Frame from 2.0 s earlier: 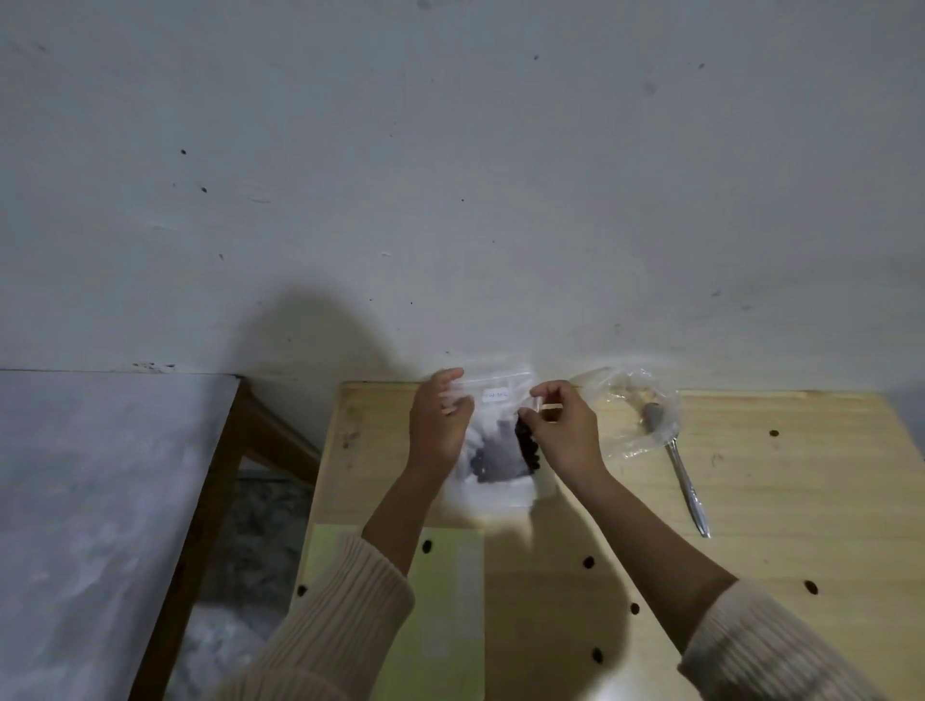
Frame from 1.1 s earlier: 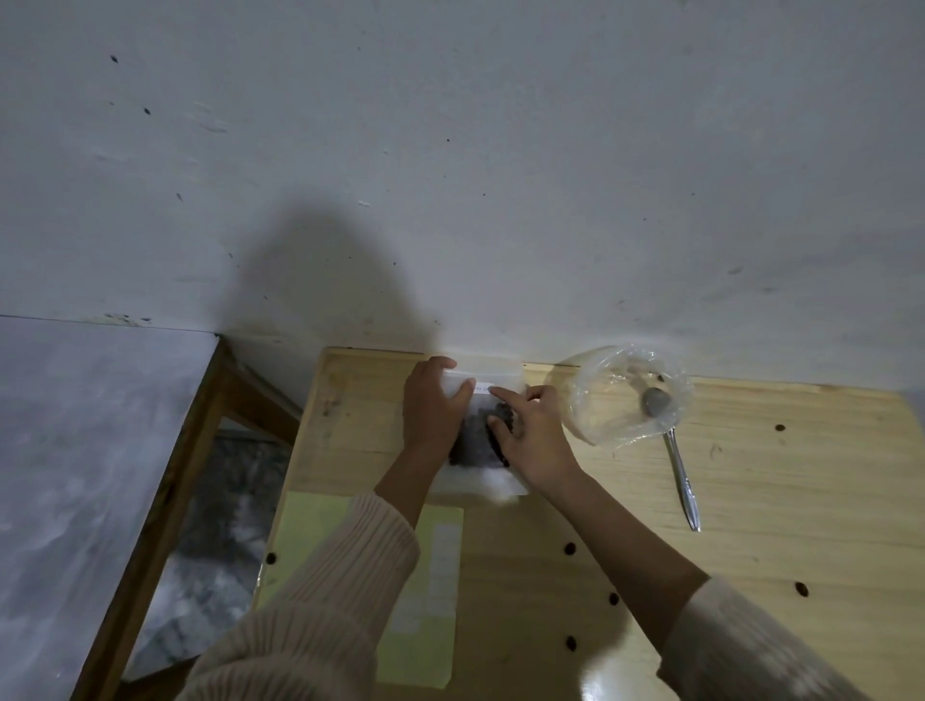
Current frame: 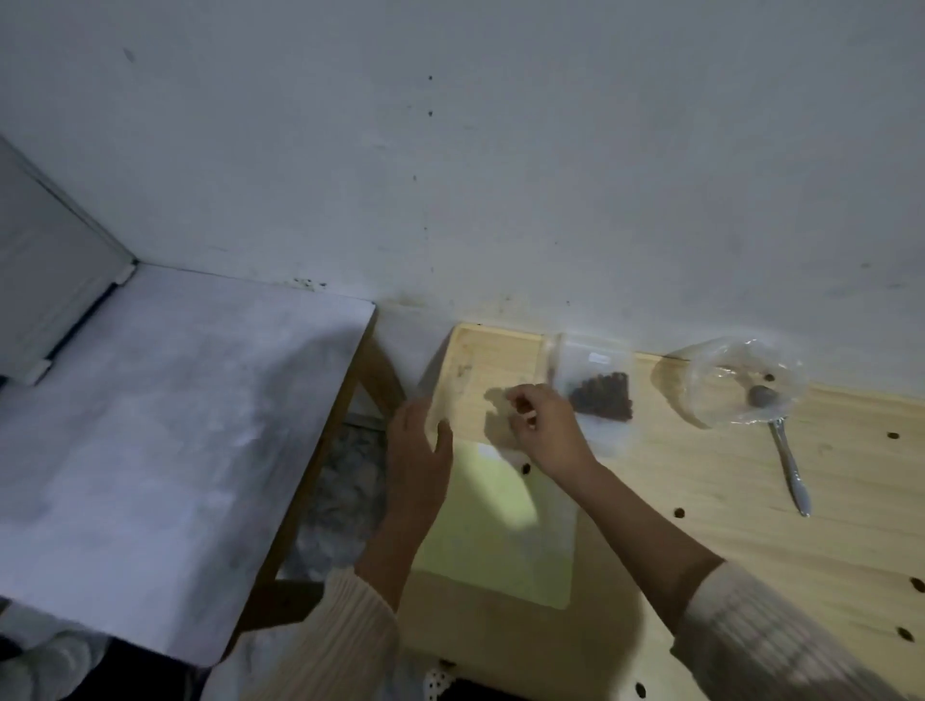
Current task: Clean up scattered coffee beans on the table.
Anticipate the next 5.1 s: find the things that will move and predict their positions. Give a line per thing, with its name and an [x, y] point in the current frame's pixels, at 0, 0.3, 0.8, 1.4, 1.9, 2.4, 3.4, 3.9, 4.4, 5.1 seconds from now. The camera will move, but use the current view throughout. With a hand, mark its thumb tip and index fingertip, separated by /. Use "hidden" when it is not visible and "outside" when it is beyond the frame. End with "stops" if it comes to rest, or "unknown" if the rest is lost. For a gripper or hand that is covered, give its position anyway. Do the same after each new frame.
left hand: [444, 419]/[435, 405] [416, 547]/[383, 509] [410, 570]/[385, 520] [421, 553]/[394, 514] [462, 520]/[443, 482] [466, 522]/[448, 482] [462, 534]/[451, 488] [460, 535]/[451, 488] [535, 513]/[529, 485] [636, 535]/[633, 489]
right hand: [514, 414]/[506, 400] [418, 488]/[405, 463] [422, 498]/[414, 499] [465, 509]/[461, 511] [542, 474]/[525, 471] [521, 473]/[521, 461] [523, 477]/[531, 480] [522, 489]/[525, 491] [644, 512]/[625, 505] [667, 509]/[677, 493]

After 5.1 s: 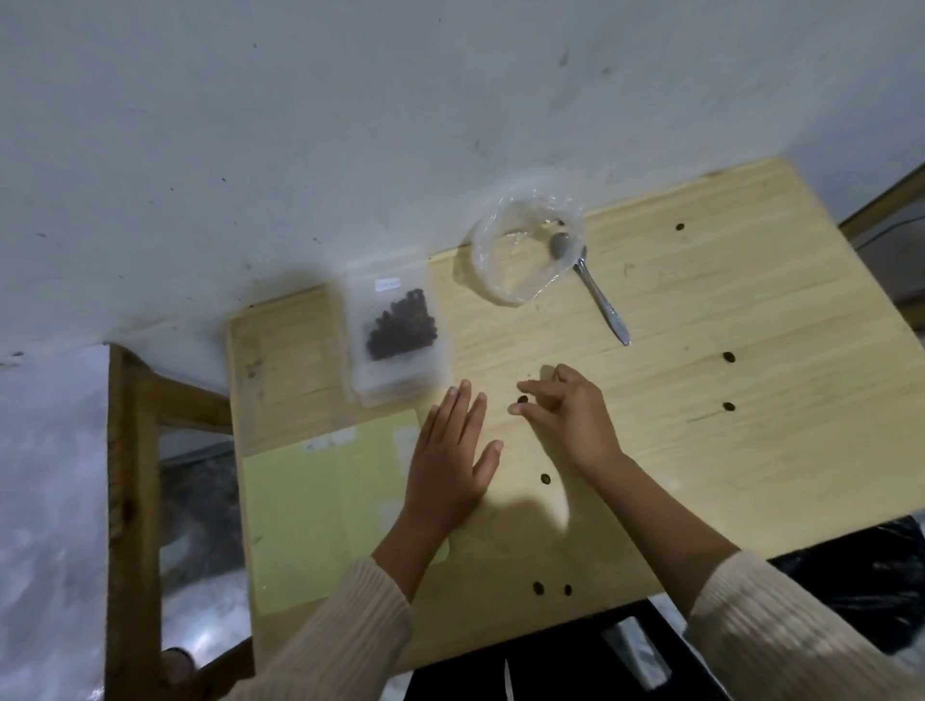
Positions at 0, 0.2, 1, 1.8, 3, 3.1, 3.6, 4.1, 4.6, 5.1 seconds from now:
left hand: [495, 443]/[480, 398] [495, 443]/[480, 397] [488, 443]/[479, 394] [492, 429]/[467, 393] [488, 441]/[462, 402] [489, 444]/[464, 404] [496, 513]/[483, 455] [494, 525]/[485, 470] [501, 519]/[486, 467] [504, 519]/[484, 469]
right hand: [510, 405]/[516, 383] [511, 406]/[525, 400] [548, 392]/[523, 396] [458, 352]/[446, 343] [541, 359]/[540, 373] [572, 380]/[561, 394] [546, 549]/[555, 557] [529, 600]/[534, 578] [578, 568]/[576, 580] [618, 577]/[621, 601]

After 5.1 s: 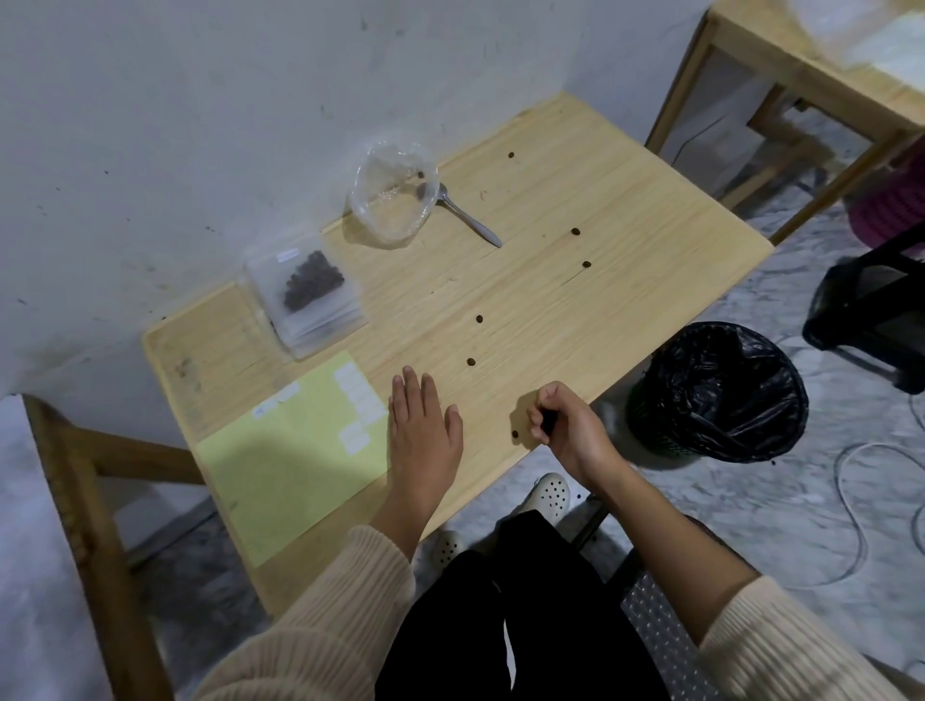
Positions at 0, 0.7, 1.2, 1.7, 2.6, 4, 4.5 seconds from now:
left hand: [448, 404]/[421, 377] [449, 406]/[421, 377] [447, 406]/[420, 377] [444, 396]/[425, 378] [436, 355]/[410, 338] [435, 352]/[405, 327] [432, 348]/[405, 327]
right hand: [544, 401]/[548, 408] [514, 426]/[515, 424] [507, 437]/[517, 445] [519, 387]/[520, 399] [469, 363]/[462, 351] [476, 314]/[476, 308] [478, 320]/[486, 321]

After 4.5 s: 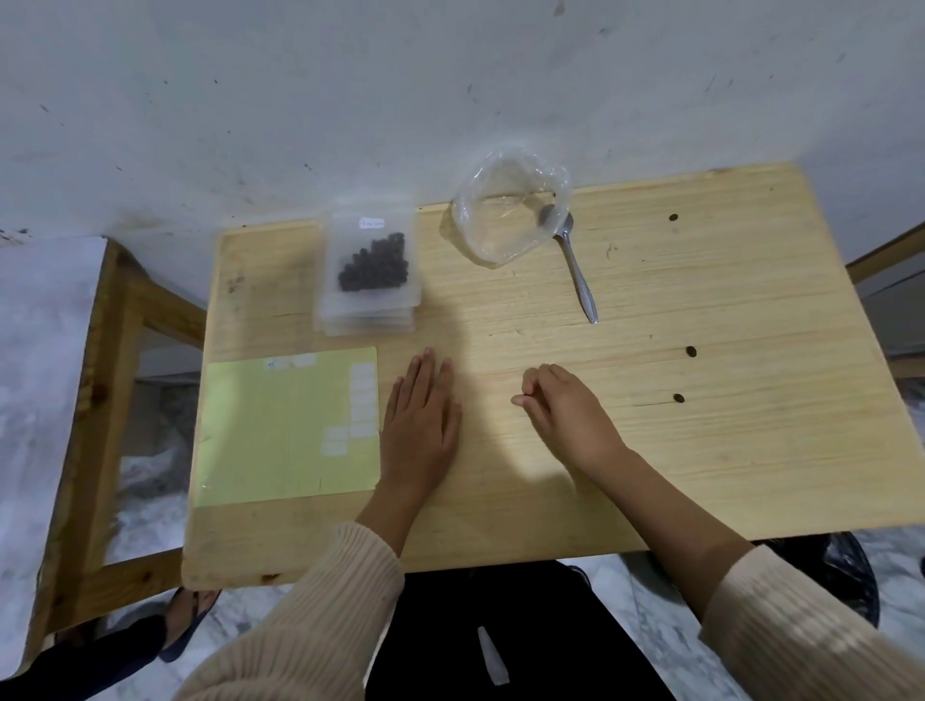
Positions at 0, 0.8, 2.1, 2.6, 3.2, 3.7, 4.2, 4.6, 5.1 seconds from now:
left hand: [454, 397]/[443, 357] [598, 364]/[587, 336] [599, 367]/[589, 334] [598, 368]/[589, 334] [599, 368]/[590, 335] [595, 366]/[589, 337] [599, 366]/[589, 335] stops
right hand: [518, 393]/[528, 397] [699, 369]/[696, 376] [676, 388]/[675, 403] [726, 390]/[719, 388] [670, 397]/[681, 388] [713, 382]/[699, 392] [712, 363]/[698, 379] [726, 339]/[706, 351] [696, 351]/[701, 334]

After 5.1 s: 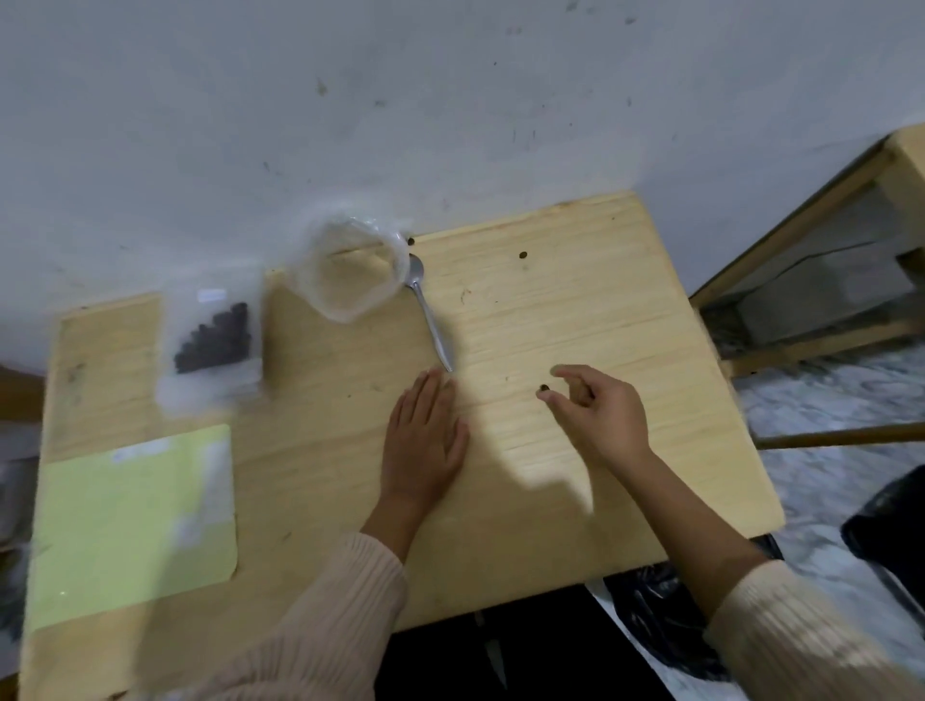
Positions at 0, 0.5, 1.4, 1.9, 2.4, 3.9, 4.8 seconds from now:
left hand: [460, 419]/[448, 384] [467, 422]/[454, 386] [506, 324]/[497, 295] [506, 322]/[497, 296] [505, 323]/[496, 297] [421, 355]/[397, 329] [416, 351]/[386, 329]
right hand: [545, 392]/[550, 373] [546, 383]/[541, 389] [567, 310]/[569, 301] [550, 253]/[548, 281] [515, 254]/[517, 244] [474, 266]/[472, 271] [416, 241]/[413, 238]

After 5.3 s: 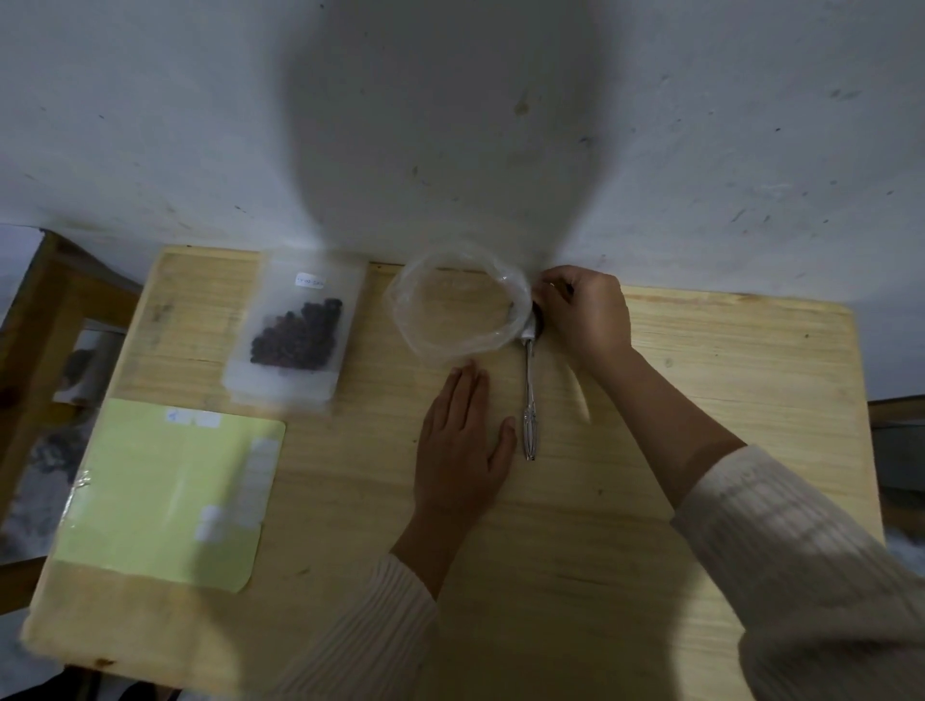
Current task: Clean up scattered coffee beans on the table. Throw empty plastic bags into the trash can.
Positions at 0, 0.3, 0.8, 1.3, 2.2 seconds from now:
empty clear plastic bag with rolled rim: [460, 301] [460, 301] [460, 301] [482, 306] outside
left hand: [505, 418]/[476, 373] [506, 416]/[480, 374] [435, 308]/[413, 263] [422, 317]/[433, 280] outside
right hand: [543, 282]/[539, 279] [579, 307]/[572, 316] [632, 388]/[627, 390] [631, 457]/[621, 463] outside

